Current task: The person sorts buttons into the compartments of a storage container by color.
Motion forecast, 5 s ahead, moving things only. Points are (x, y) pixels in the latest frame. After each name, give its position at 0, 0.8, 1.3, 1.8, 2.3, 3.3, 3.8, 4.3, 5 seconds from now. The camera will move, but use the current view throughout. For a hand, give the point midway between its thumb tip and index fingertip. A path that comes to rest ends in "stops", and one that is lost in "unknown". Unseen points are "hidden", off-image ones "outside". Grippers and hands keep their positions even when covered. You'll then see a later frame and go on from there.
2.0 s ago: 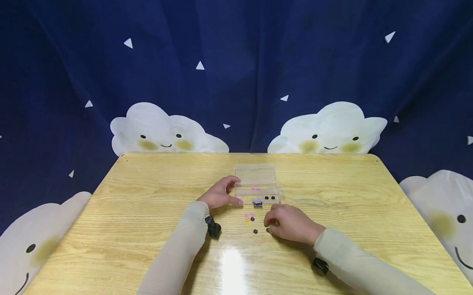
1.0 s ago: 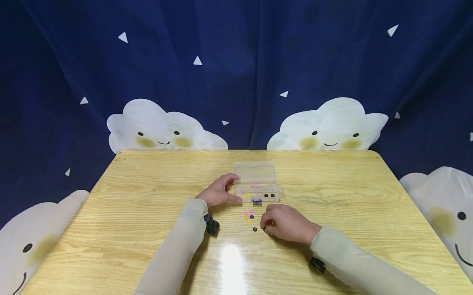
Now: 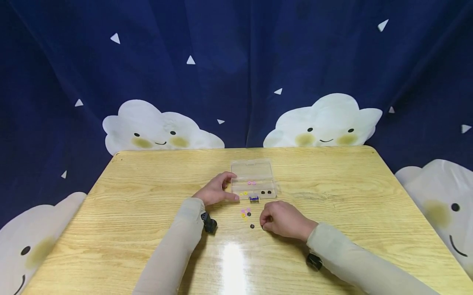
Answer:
black button: (262, 227) (265, 229) (265, 224) (267, 212) (267, 196) (268, 191) hidden hidden hidden
right hand: (267, 227) (268, 230) (267, 223) (269, 211) (269, 195) (270, 190) (266, 192) (258, 197) (256, 202)

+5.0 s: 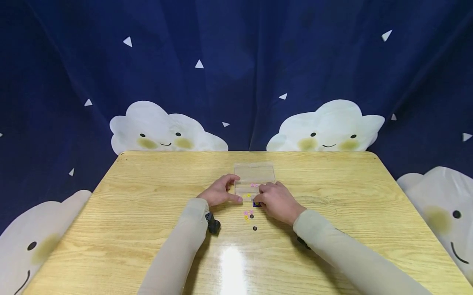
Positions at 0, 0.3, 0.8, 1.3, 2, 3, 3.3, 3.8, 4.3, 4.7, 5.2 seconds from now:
right hand: (260, 204) (260, 204) (263, 204) (261, 204) (263, 203) (262, 201) (262, 197) (264, 193) (258, 188) (251, 189) (250, 191)

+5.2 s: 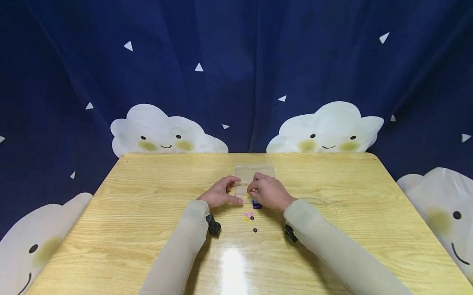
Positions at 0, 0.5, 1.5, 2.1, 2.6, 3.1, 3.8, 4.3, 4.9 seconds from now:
right hand: (250, 193) (251, 193) (256, 217) (256, 229) stops

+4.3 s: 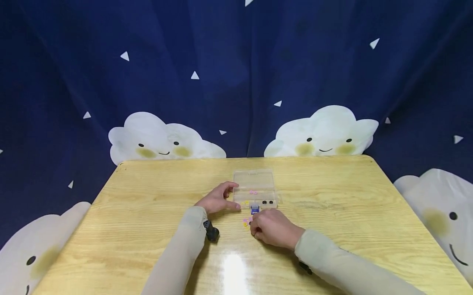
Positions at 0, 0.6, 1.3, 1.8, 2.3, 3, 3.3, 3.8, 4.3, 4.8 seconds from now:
black button: hidden (256, 236) hidden hidden hidden hidden (268, 212) (272, 198) (270, 196) (267, 200)
right hand: (257, 235) (258, 235) (258, 235) (259, 235) (260, 233) (266, 223) (271, 213) (275, 199) (273, 198) (270, 202)

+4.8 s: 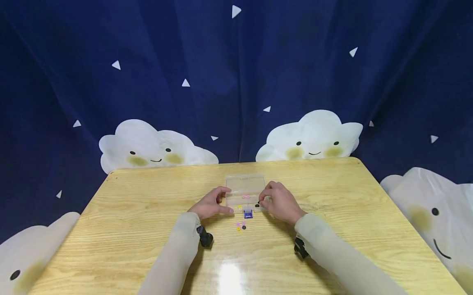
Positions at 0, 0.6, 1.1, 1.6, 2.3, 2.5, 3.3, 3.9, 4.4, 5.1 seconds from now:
right hand: (262, 204) (263, 203) (263, 201) (264, 200) (265, 201) (264, 201) (248, 218) (244, 221) stops

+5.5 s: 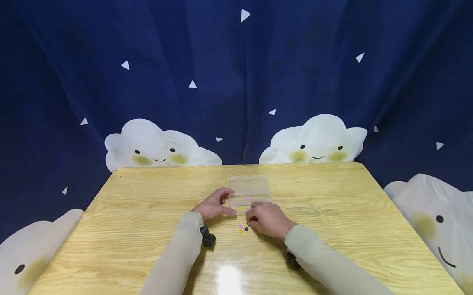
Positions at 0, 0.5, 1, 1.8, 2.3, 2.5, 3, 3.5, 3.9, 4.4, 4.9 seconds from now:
pink button: (248, 224) (250, 219) (254, 207) (260, 198) (258, 195) stops
right hand: (251, 224) (253, 219) (256, 208) (261, 198) (259, 196) stops

